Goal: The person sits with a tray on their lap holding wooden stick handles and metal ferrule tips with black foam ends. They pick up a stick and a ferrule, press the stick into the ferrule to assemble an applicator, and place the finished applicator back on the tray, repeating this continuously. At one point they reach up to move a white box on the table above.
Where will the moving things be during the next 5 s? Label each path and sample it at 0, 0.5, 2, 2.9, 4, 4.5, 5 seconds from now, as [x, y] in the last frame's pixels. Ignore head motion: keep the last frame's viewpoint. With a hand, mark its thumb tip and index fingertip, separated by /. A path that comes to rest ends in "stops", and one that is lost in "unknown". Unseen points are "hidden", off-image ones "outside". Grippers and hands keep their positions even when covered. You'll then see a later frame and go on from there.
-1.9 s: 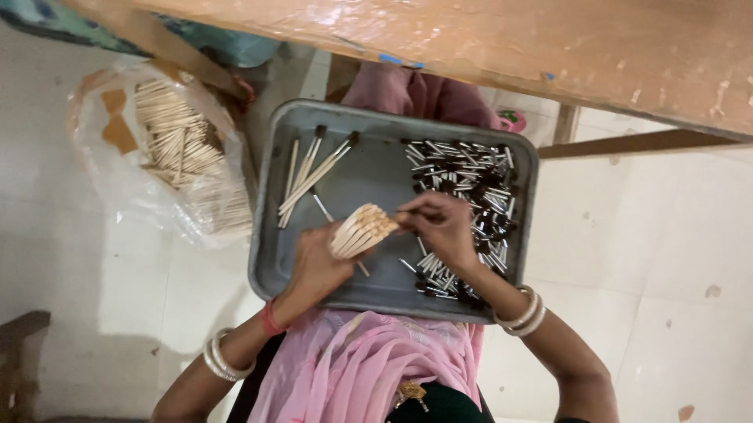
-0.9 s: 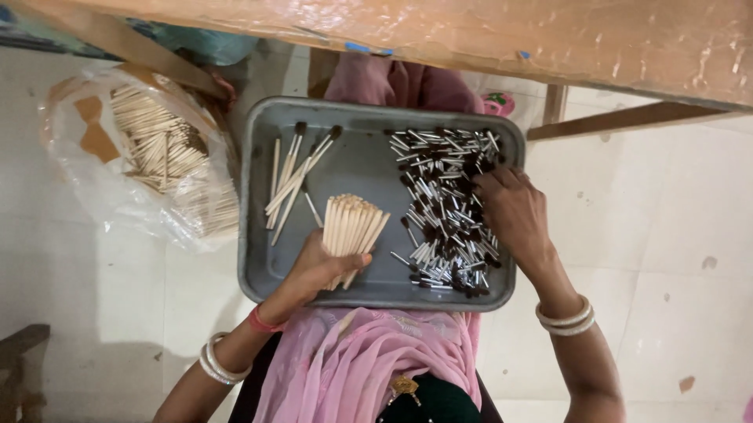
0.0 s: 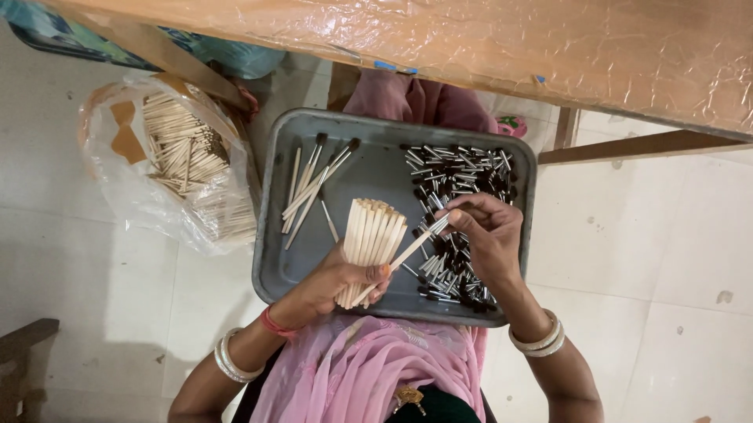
bundle of wooden sticks: [369, 244] [369, 243] [374, 235] [375, 227] [367, 209] [369, 208] [381, 221]
wooden stick handle: [393, 266] [387, 246] [361, 275] [361, 275] [361, 275] [361, 275] hidden
black-tipped metal ferrule: [442, 222] [423, 227] [334, 197] hidden hidden hidden hidden
wooden stick handle: hidden hidden [391, 264] [392, 250] [378, 255] [378, 255] hidden
black-tipped metal ferrule: hidden hidden [432, 218] [425, 217] [409, 244] stops
left hand: [388, 268]/[388, 267] [382, 262]/[378, 242] [388, 270]/[391, 254] [398, 252]/[393, 243] [388, 229]/[385, 217] [391, 231]/[388, 227] [394, 243]/[394, 235]
right hand: [455, 211]/[452, 204] [429, 220]/[428, 215] [439, 204]/[443, 202] [436, 203]/[440, 197] [565, 362]/[551, 328] outside [468, 245]/[481, 230]

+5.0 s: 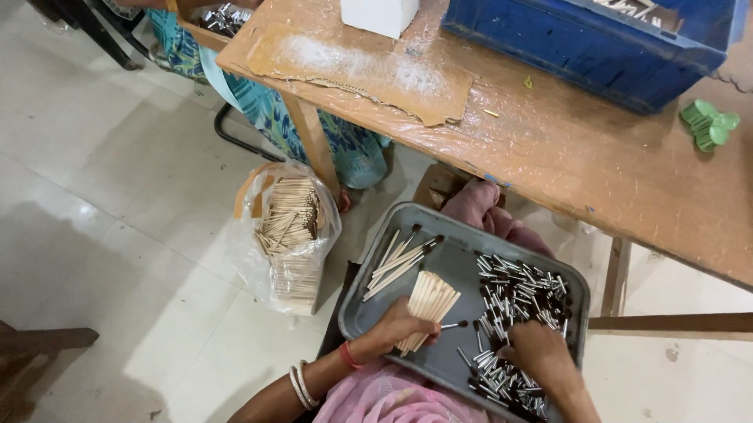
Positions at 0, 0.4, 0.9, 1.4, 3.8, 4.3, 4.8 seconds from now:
bundle of wooden sticks: [429, 305] [435, 310] [435, 305] [438, 307] [429, 300] [413, 273] [420, 274]
wooden stick handle: hidden hidden [448, 321] [452, 326] [440, 309] [430, 287] [438, 288]
left hand: [437, 327]/[437, 321] [442, 336]/[439, 323] [446, 330]/[442, 323] [449, 329]/[444, 327] [431, 326]/[419, 315] [425, 303]/[423, 301] [434, 296]/[432, 295]
right hand: [499, 354]/[512, 344] [497, 362]/[501, 349] [502, 366]/[504, 356] [514, 338]/[518, 332] [482, 310]/[487, 299] [494, 337]/[492, 324] [502, 334]/[501, 326]

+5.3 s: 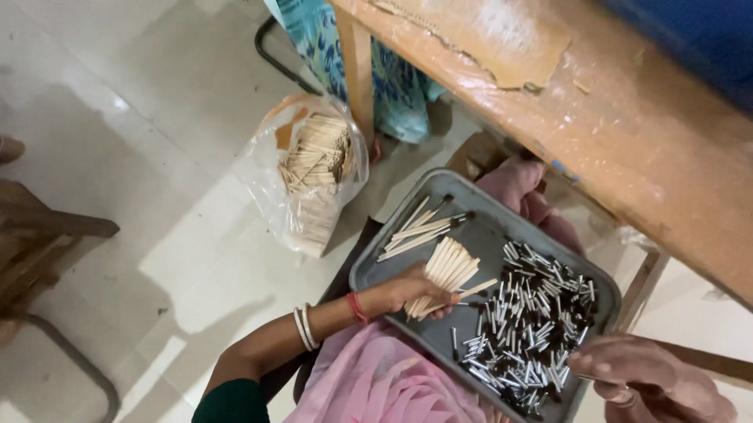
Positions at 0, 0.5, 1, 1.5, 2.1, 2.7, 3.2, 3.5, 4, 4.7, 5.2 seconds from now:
bundle of wooden sticks: [445, 274] [448, 271] [464, 292] [456, 295] [443, 249] [447, 285] [463, 302] [465, 299] [447, 257] [468, 298] [468, 293]
wooden stick handle: [464, 295] [471, 293] [490, 323] [481, 325] [451, 292] [451, 292] [451, 292] [451, 292] [451, 292] hidden hidden
black-tipped metal ferrule: hidden hidden [570, 319] [543, 314] [481, 298] [481, 298] [481, 298] [481, 298] [481, 298] hidden hidden
wooden stick handle: hidden hidden hidden hidden hidden [473, 312] [507, 338] [499, 320] [499, 204] stops
black-tipped metal ferrule: hidden hidden hidden hidden hidden [529, 325] [552, 332] [525, 322] [531, 228] stops
black-tipped metal ferrule: hidden hidden hidden hidden hidden hidden hidden hidden hidden [551, 326] [525, 331]
left hand: [454, 297]/[452, 294] [459, 297]/[456, 294] [475, 322]/[470, 318] [466, 327]/[463, 323] [445, 266]/[456, 249] [450, 313]/[451, 306] [471, 333]/[467, 326] [463, 329]/[467, 313] [456, 281]/[452, 267] [477, 330]/[472, 326] [473, 330]/[467, 324]
right hand: [612, 366]/[601, 356] outside [576, 320]/[585, 312] [548, 312]/[555, 306] [500, 312]/[506, 303] [521, 329]/[521, 323] [547, 329]/[542, 321] [518, 320]/[515, 313] [510, 256]/[513, 252] [560, 338]/[556, 327] [539, 336]/[542, 325]

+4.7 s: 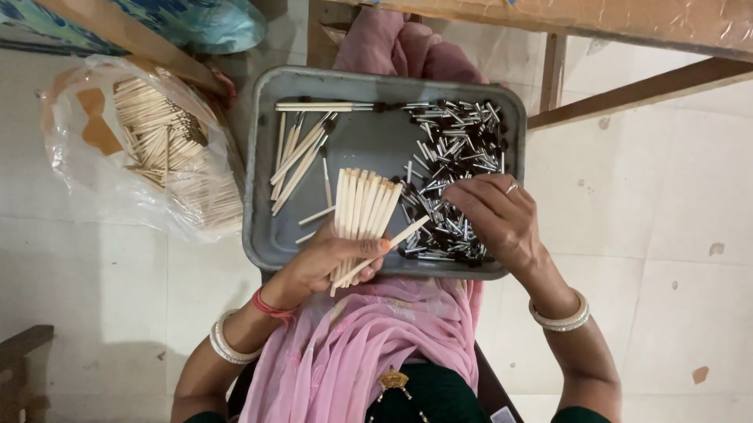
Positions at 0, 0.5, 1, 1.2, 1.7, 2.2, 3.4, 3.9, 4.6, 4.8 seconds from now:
bundle of wooden sticks: [362, 219] [361, 213] [334, 201] [345, 201] [352, 209] [328, 200] [351, 207] [355, 195] [339, 203] [349, 213]
wooden stick handle: [384, 249] [377, 248] [356, 206] hidden hidden hidden hidden hidden hidden hidden
black-tipped metal ferrule: [447, 192] [428, 213] [387, 189] hidden hidden hidden hidden hidden hidden hidden
wooden stick handle: hidden hidden hidden [372, 209] [376, 219] [349, 221] hidden hidden hidden hidden
black-tipped metal ferrule: hidden hidden hidden [399, 186] [401, 198] [384, 205] hidden hidden hidden hidden
wooden stick handle: hidden hidden hidden hidden hidden hidden [377, 226] [372, 206] [308, 158] [308, 158]
black-tipped metal ferrule: hidden hidden hidden hidden hidden hidden [423, 173] [406, 183] [354, 136] [354, 136]
wooden stick handle: hidden hidden hidden hidden hidden hidden hidden hidden [371, 214] [377, 231]
left hand: [385, 244]/[385, 239] [383, 245]/[380, 240] [342, 222]/[333, 198] [363, 230]/[358, 221] [366, 237]/[359, 228] [324, 219]/[322, 199] [373, 232]/[377, 221] [356, 221]/[358, 206] [363, 223]/[361, 219] [371, 236]/[369, 231]
right hand: [464, 195]/[451, 191] [444, 208]/[437, 198] [425, 188]/[399, 176] [432, 184]/[401, 174] [428, 195]/[410, 181] [396, 189]/[378, 172] [438, 161]/[436, 153] [420, 171]/[418, 165] [430, 195]/[433, 189] [454, 186]/[437, 180]

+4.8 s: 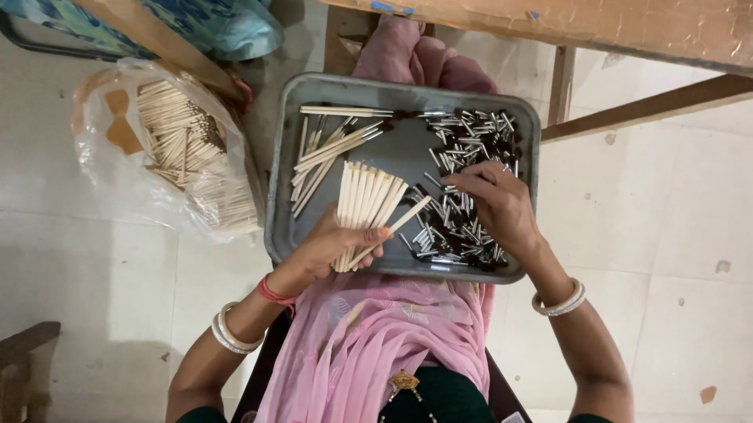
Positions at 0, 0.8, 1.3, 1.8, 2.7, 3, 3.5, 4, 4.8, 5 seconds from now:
bundle of wooden sticks: [366, 208] [382, 218] [321, 182] [350, 204] [353, 211] [358, 206] [351, 208] [329, 196] [340, 210] [345, 216]
wooden stick handle: [394, 227] [390, 206] [366, 214] hidden hidden hidden hidden hidden hidden hidden
black-tipped metal ferrule: [449, 181] [421, 193] [400, 201] hidden hidden hidden hidden hidden hidden hidden
wooden stick handle: hidden hidden [358, 191] [377, 230] [331, 155] stops
black-tipped metal ferrule: hidden hidden hidden [427, 195] [376, 139] stops
wooden stick handle: hidden hidden hidden hidden hidden hidden [387, 216] [368, 191] [379, 216] [384, 224]
left hand: [388, 231]/[385, 227] [362, 233]/[370, 208] [347, 205]/[345, 197] [375, 227]/[376, 223] [368, 226]/[375, 215] [376, 231]/[375, 219] [376, 226]/[375, 221] [355, 206]/[354, 201] [364, 225]/[365, 223] [368, 232]/[370, 229]
right hand: [470, 185]/[453, 178] [432, 195]/[422, 184] [436, 176]/[442, 173] [436, 191]/[431, 180] [405, 140]/[396, 126] [438, 157]/[423, 142] [433, 169]/[426, 157] [422, 143]/[405, 131] [446, 167]/[445, 155] [446, 170]/[442, 160]

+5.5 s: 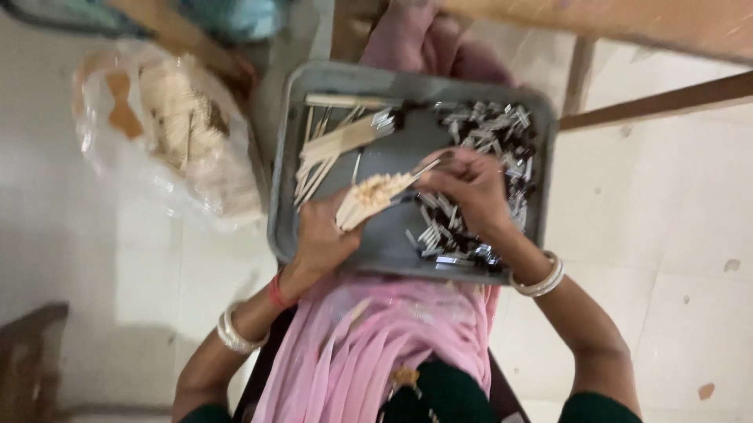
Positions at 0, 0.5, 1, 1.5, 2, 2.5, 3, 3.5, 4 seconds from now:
bundle of wooden sticks: [369, 200] [345, 175] [375, 199] [383, 212] [380, 210] [390, 211] [361, 201] [383, 204] [383, 218]
wooden stick handle: [386, 194] [356, 213] hidden hidden hidden hidden hidden hidden hidden
black-tipped metal ferrule: [434, 165] [398, 202] [398, 202] [398, 202] [398, 202] [398, 202] [398, 202] hidden hidden
wooden stick handle: hidden hidden [403, 214] [408, 233] [405, 230] [404, 206] hidden hidden hidden
black-tipped metal ferrule: hidden hidden [466, 191] [451, 201] [456, 199] [434, 195] hidden hidden hidden
wooden stick handle: hidden hidden hidden hidden hidden hidden hidden [404, 214] [406, 236]
left hand: [364, 220]/[365, 196] [329, 195]/[330, 177] [397, 218]/[394, 221] [401, 234]/[400, 237] [396, 234]/[397, 228] [379, 229]/[379, 212] [380, 222]/[385, 212] [399, 232]/[393, 232] [398, 246]/[402, 240]
right hand: [431, 175]/[432, 170] [435, 202]/[440, 190] [475, 191]/[473, 180] [463, 192]/[460, 187] [462, 190]/[461, 187] [445, 188]/[445, 182] [459, 175]/[461, 172] [463, 191]/[462, 180] [452, 194]/[446, 193]

